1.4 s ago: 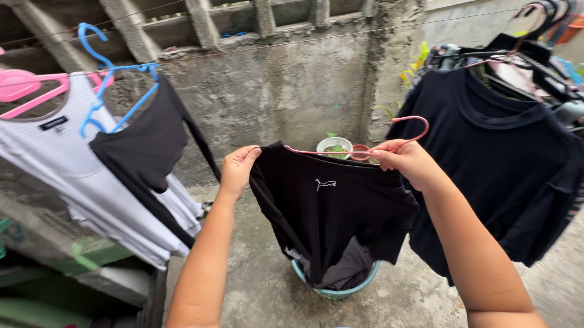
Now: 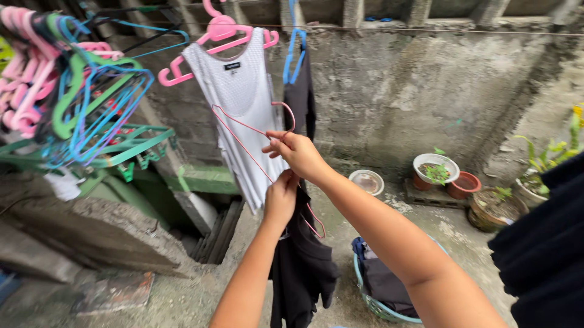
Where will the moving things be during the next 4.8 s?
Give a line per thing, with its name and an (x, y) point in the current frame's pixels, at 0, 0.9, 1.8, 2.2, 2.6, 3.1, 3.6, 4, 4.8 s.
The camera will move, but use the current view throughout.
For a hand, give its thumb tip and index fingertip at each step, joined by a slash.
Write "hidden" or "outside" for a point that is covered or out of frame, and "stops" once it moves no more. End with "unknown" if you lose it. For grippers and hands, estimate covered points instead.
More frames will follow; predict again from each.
black top with white logo: (299, 264) (210, 232) (183, 220) (181, 225) (203, 234) (251, 203) (304, 235) (375, 233) (407, 277)
thin pink wire hanger: (266, 157) (187, 143) (149, 71) (142, 83) (125, 108) (125, 108) (125, 108) hidden hidden
left hand: (296, 176)/(296, 176) (182, 133)/(192, 135) (133, 128)/(139, 123) (144, 157)/(148, 141) (179, 168)/(182, 154) (227, 147)/(238, 138) (275, 173)/(284, 166) (369, 246)/(360, 221) (394, 236)/(399, 232)
right hand: (272, 143)/(268, 136) (207, 182)/(203, 180) (159, 109)/(154, 106) (143, 114)/(141, 91) (144, 120)/(143, 103) (309, 220)/(309, 223) (366, 212)/(347, 215) (372, 221)/(364, 221) (463, 239)/(455, 238)

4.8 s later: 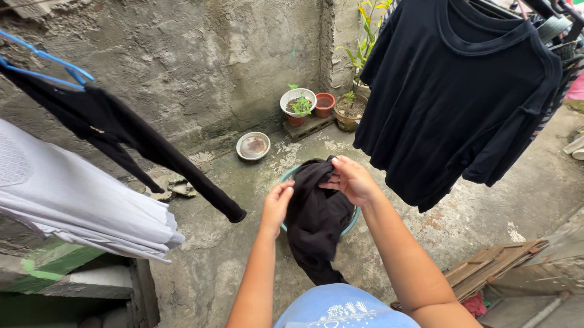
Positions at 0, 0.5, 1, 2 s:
black top with white logo: (317, 217) (320, 211) (314, 224) (309, 203)
left hand: (291, 189)/(293, 183) (303, 184)/(303, 179) (312, 183)/(296, 166) (251, 171)/(256, 163)
right hand: (336, 161)/(331, 164) (316, 176)/(317, 177) (326, 186)/(320, 183) (354, 165)/(338, 167)

